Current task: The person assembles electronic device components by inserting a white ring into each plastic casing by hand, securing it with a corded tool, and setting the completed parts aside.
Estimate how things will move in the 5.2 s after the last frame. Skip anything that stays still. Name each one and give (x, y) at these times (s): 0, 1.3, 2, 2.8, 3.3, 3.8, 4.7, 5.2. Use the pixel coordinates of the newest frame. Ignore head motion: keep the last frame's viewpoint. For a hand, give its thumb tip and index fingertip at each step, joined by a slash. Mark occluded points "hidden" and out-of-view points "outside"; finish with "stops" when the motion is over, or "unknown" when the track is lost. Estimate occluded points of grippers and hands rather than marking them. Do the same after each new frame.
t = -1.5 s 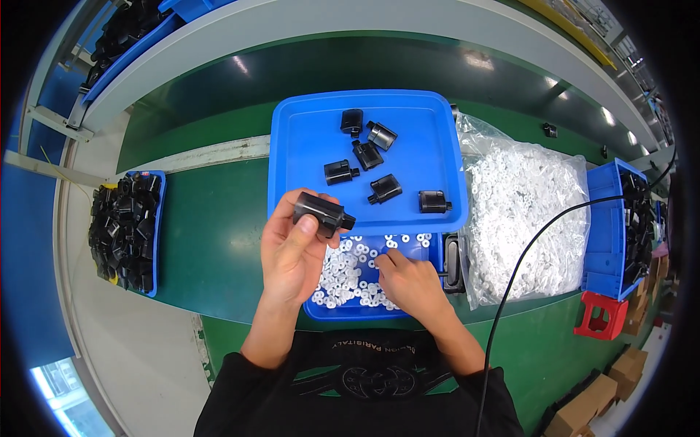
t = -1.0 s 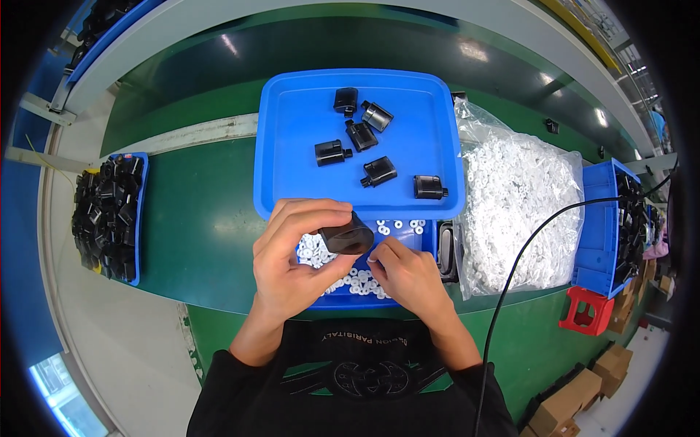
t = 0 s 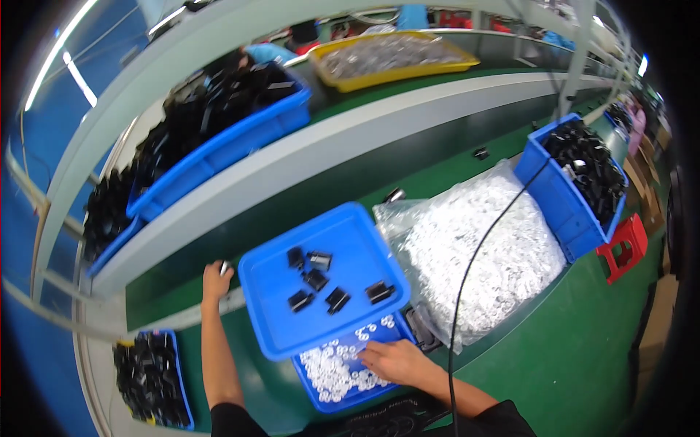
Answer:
black plastic casing: (295, 258) (315, 333) (339, 358) (342, 372) (343, 358) (347, 368) (347, 372) (350, 385)
black rod-shaped pressing tool: hidden hidden (378, 357) (374, 386) hidden hidden hidden (376, 391)
small white ring: hidden hidden (350, 364) (355, 380) (350, 359) (352, 368) (353, 372) hidden
left hand: (230, 269)/(224, 263) (320, 343)/(306, 316) (351, 370)/(339, 344) (344, 377)/(320, 344) (341, 377)/(321, 342) (339, 378)/(328, 342) (339, 380)/(337, 345) (364, 394)/(362, 361)
right hand: (369, 363)/(366, 357) (367, 353)/(357, 342) (350, 375)/(349, 357) (359, 384)/(348, 355) (361, 374)/(347, 349) (364, 382)/(349, 359) (364, 385)/(350, 363) (366, 391)/(348, 371)

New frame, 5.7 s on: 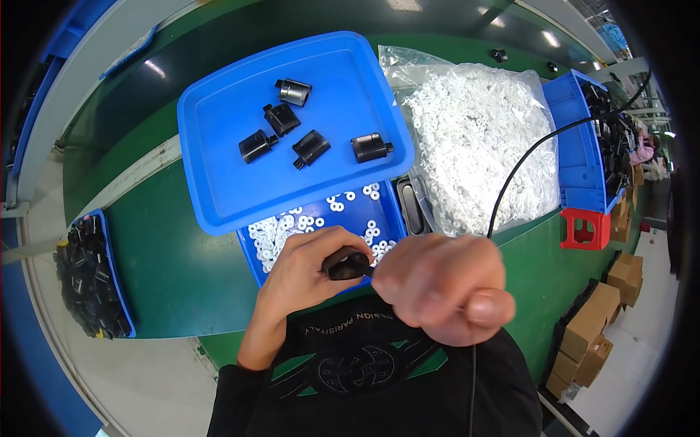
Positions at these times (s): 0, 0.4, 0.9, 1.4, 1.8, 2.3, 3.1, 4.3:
black plastic casing: (346, 263) (344, 268) (347, 269) (358, 265) (351, 276) (321, 285) (260, 261) hidden
black rod-shaped pressing tool: (386, 296) (422, 294) (431, 313) hidden hidden hidden (390, 294) (412, 203)
left hand: (361, 275)/(362, 250) (368, 281)/(363, 251) (363, 283)/(358, 249) (370, 280)/(358, 251) (365, 288)/(356, 259) (352, 288)/(338, 263) (281, 266)/(272, 252) (179, 122)/(170, 104)
right hand: (507, 303)/(425, 320) (454, 300)/(372, 304) (512, 300)/(399, 309) (426, 349)/(343, 328) (449, 321)/(352, 327) (499, 322)/(346, 358) (415, 307)/(339, 299) (362, 236)/(369, 225)

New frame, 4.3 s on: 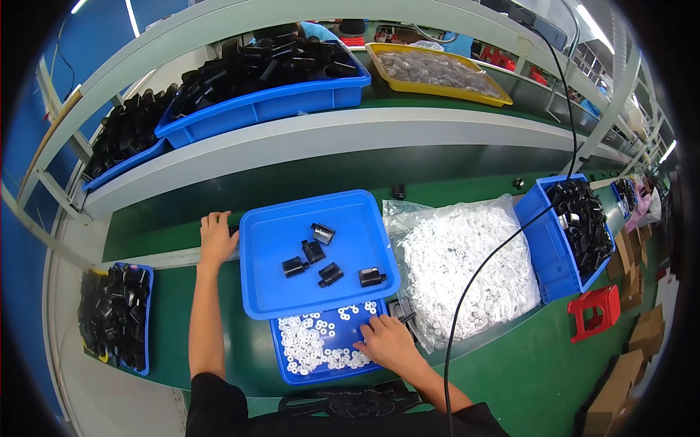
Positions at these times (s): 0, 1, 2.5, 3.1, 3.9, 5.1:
black plastic casing: (294, 267) (309, 317) (326, 305) (333, 313) (327, 336) (328, 336)
black rod-shaped pressing tool: (404, 319) (375, 334) (366, 308) (372, 309) (342, 307) (342, 337)
small white ring: hidden (342, 329) hidden (336, 316) hidden hidden
left hand: (239, 233)/(234, 216) (305, 330)/(303, 305) (331, 319)/(329, 297) (312, 322)/(314, 299) (339, 349)/(337, 329) (341, 345)/(335, 327)
right hand: (364, 342)/(370, 334) (343, 339)/(344, 327) (340, 314)/(333, 293) (341, 327)/(343, 303) (368, 337)/(348, 328) (354, 336)/(327, 346)

